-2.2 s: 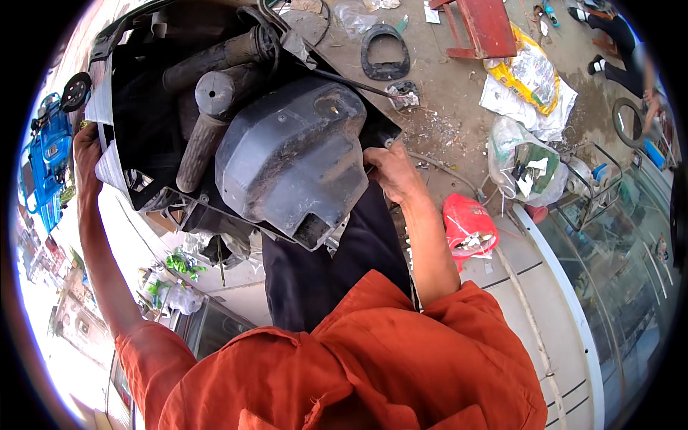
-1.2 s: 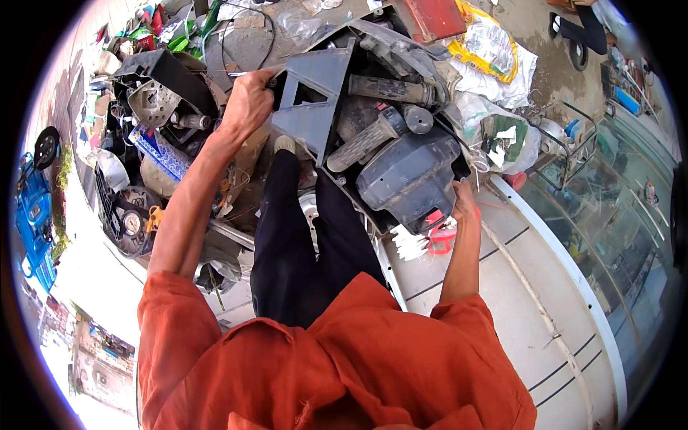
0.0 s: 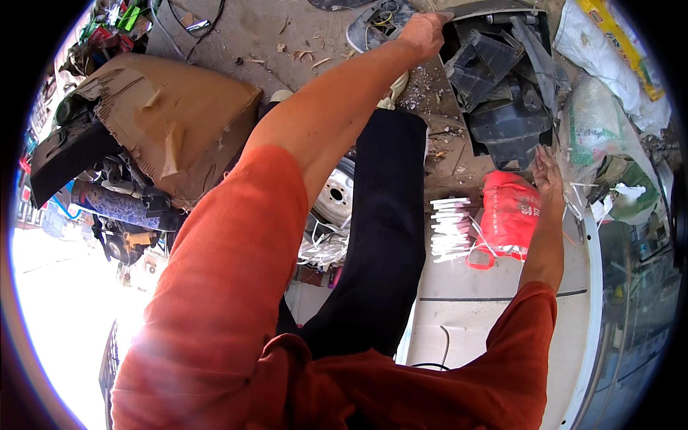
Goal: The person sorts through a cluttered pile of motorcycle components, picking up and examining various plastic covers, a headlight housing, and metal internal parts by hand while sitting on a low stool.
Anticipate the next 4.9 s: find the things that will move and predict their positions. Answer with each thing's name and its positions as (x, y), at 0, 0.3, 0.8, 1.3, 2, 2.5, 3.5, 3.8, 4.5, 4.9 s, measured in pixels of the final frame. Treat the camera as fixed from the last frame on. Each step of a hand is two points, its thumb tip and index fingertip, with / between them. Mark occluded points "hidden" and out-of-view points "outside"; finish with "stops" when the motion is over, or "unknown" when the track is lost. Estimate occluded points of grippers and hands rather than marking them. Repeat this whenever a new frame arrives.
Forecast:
black plastic housing filled with parts: (500, 86) (361, 266) stops
dark ring-shaped cover: (342, 2) (342, 2) outside (250, 54) (199, 49) (207, 60) (223, 81) stops
small round gray part: (378, 27) (378, 27) (379, 24) (287, 9) hidden hidden hidden hidden hidden hidden
blue and white patterned spray can: (124, 204) (124, 204) (124, 204) (124, 204) (124, 204) (124, 204) (124, 204) (124, 204) (202, 230) (243, 228)
left hand: (441, 34)/(451, 19) (396, 19)/outside (374, 16)/outside (278, 21)/(278, 20) (223, 68)/(239, 64) (176, 54)/(187, 50) (153, 153)/(160, 136) (157, 161)/(164, 152) (204, 221)/(213, 204) (257, 185)/(263, 206)
right hand: (546, 158)/(546, 148) (582, 143)/(583, 133) unknown

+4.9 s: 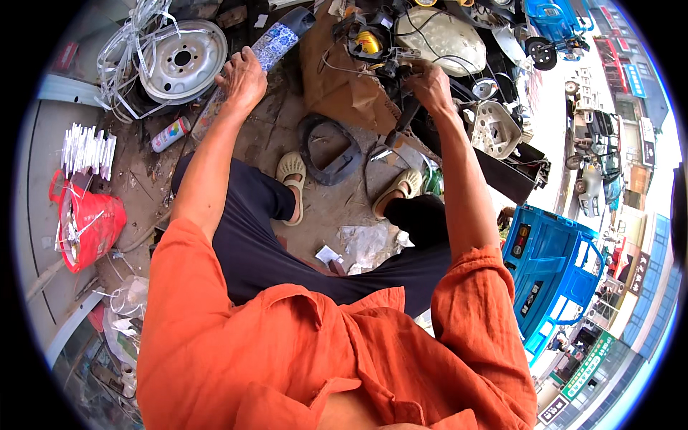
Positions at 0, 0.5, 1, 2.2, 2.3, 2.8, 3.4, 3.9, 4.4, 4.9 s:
blue and white patterned spray can: (256, 67) (298, 79) stops
cream octagonal plastic cover: (441, 41) (441, 41) (441, 41) (449, 44) (445, 38) (525, 56) (525, 53) outside outside outside
yellow drink can: (368, 44) (368, 44) (368, 44) (368, 44) (368, 44) (368, 44) (368, 44) (368, 44) (394, 66) hidden
small black and metal switch part: (396, 59) (396, 59) (396, 59) (404, 47) (392, 33) (364, 14) (377, 19) (377, 19) hidden hidden
left hand: (266, 72)/(248, 49) (330, 65)/(314, 35) (352, 73)/(361, 43) (409, 70)/(408, 28) (405, 59)/(394, 20) (388, 32)/(358, 6) (427, 45)/(424, 26) outside outside outside
right hand: (411, 75)/(415, 57) (428, 68)/(434, 31) (506, 98)/(524, 78) (467, 47)/(478, 60) (474, 42)/(479, 53) (572, 70)/(567, 66) (573, 62)/(569, 59) outside (381, 58)/(381, 44) (425, 33)/(420, 27)

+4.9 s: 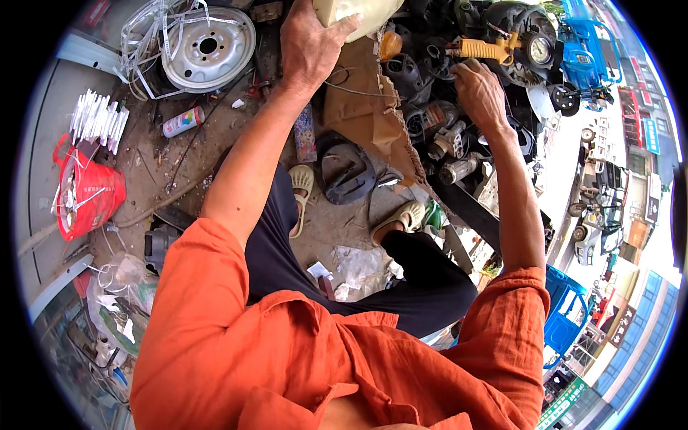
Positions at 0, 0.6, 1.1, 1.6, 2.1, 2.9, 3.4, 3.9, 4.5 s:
cream octagonal plastic cover: (358, 13) (352, 9) (369, 4) (371, 8) (374, 9) (350, 9) outside outside outside
dark gray housing with mounting tabs: (518, 21) (518, 21) (518, 21) (518, 21) (518, 21) (558, 71) (554, 129) (530, 126) (529, 138)
yellow tire inflator with gauge: (489, 49) (489, 49) (489, 49) (489, 49) (489, 49) (489, 49) (489, 49) (489, 49) (424, 81)
left hand: (358, 16)/outside (362, 11)/outside (372, 20)/outside (372, 19)/outside (378, 24)/outside (360, 14)/outside (354, 1)/outside outside outside
right hand: (464, 77)/(460, 70) (394, 31)/(397, 30) (397, 27)/(404, 25) (410, 34)/(425, 32) (404, 32)/(426, 38) (576, 73)/(606, 73) (594, 142)/(617, 143) (577, 123)/(579, 127) (468, 79)/(485, 54)

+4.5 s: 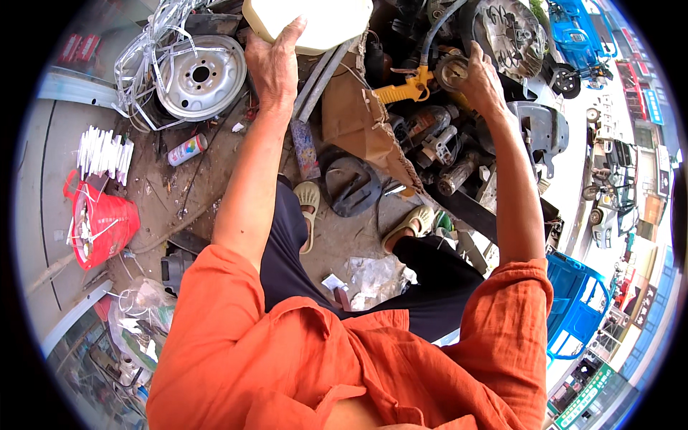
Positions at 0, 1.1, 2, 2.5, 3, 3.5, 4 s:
cream octagonal plastic cover: (307, 17) (315, 36) (307, 23) (314, 40) (314, 44) (296, 44) (329, 39)
left hand: (305, 19)/(281, 7) (300, 14)/outside (302, 26)/(283, 16) (304, 27)/(287, 11) (299, 26)/(284, 10) (285, 29)/(270, 13) (335, 36)/(318, 23)
right hand: (455, 78)/(468, 49) (414, 55)/(415, 43) (378, 90)/(392, 79) (384, 79)/(390, 69) (382, 74)/(385, 49) (384, 67)/(388, 54) (396, 100)/(391, 86)

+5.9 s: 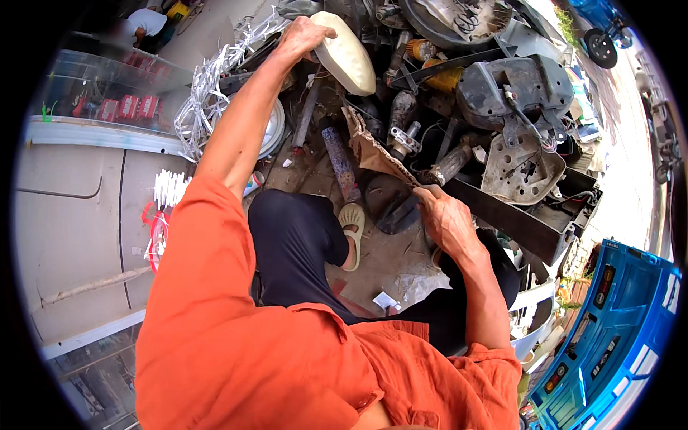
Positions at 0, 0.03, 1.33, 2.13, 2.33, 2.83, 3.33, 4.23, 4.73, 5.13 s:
dark ring-shaped cover: (392, 204) (392, 204) (392, 204) (392, 204) (400, 216) (400, 222) (371, 246) (378, 102) (377, 105) (386, 88)
cream octagonal plastic cover: (344, 53) (343, 45) hidden hidden hidden (365, 73) hidden hidden hidden hidden
torn brown cardboard sheet: (378, 154) (380, 153) (374, 150) (374, 155) (386, 168) (385, 167) (379, 142) stops
left hand: (342, 33)/(328, 32) (340, 29)/(323, 28) (349, 14)/(343, 19) (374, 200)/(373, 192) (374, 204)/(377, 192) (385, 216)/(379, 216) (369, 221)/(349, 228) (223, 207)/(230, 202) (258, 241)/(264, 237) (290, 245)/(294, 244)
right hand: (429, 206)/(425, 196) (429, 206)/(425, 196) (437, 204)/(433, 192) (442, 233)/(447, 222) (442, 231)/(448, 219) (440, 230)/(447, 220) (419, 265)/(420, 220) (420, 120)/(420, 109) (418, 119)/(419, 111) (425, 111)/(426, 110)

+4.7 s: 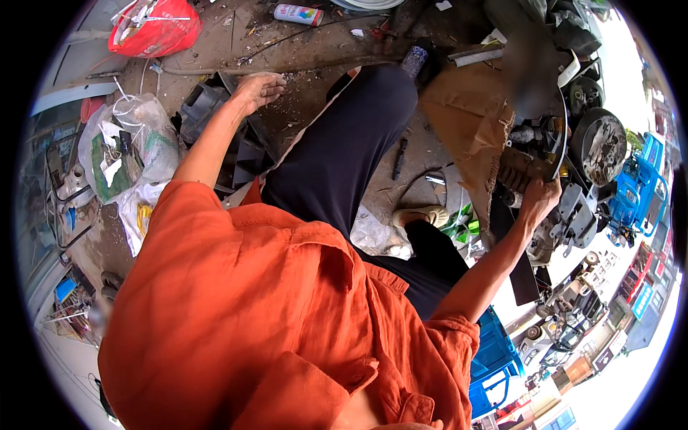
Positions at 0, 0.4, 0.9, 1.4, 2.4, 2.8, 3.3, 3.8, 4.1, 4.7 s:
blue and white patterned spray can: (413, 62) (413, 62) (413, 62) (413, 62) (397, 69) (378, 80) (421, 24) (536, 143) (522, 121) (472, 60)
handlebar grip with black switch block: hidden hidden hidden hidden hidden (385, 34) outside (592, 84) (574, 126) (535, 116)
left hand: (273, 76)/(281, 76) (295, 103)/(298, 105) (287, 136)/(290, 136) (369, 91)/(360, 90) (420, 67)/(411, 55) (386, 51)/(383, 42) (437, 5)/outside (570, 118)/(575, 100) (541, 134)/(547, 106) (506, 38)/(512, 30)
right hand: (543, 170)/(544, 163) (537, 159)/(534, 155) (533, 162)/(528, 165) (542, 223)/(546, 212) (525, 218)/(527, 203) (520, 205)/(524, 191) (513, 178)/(514, 165) (574, 107)/(610, 120) (583, 130)/(572, 121) (526, 121)/(540, 125)

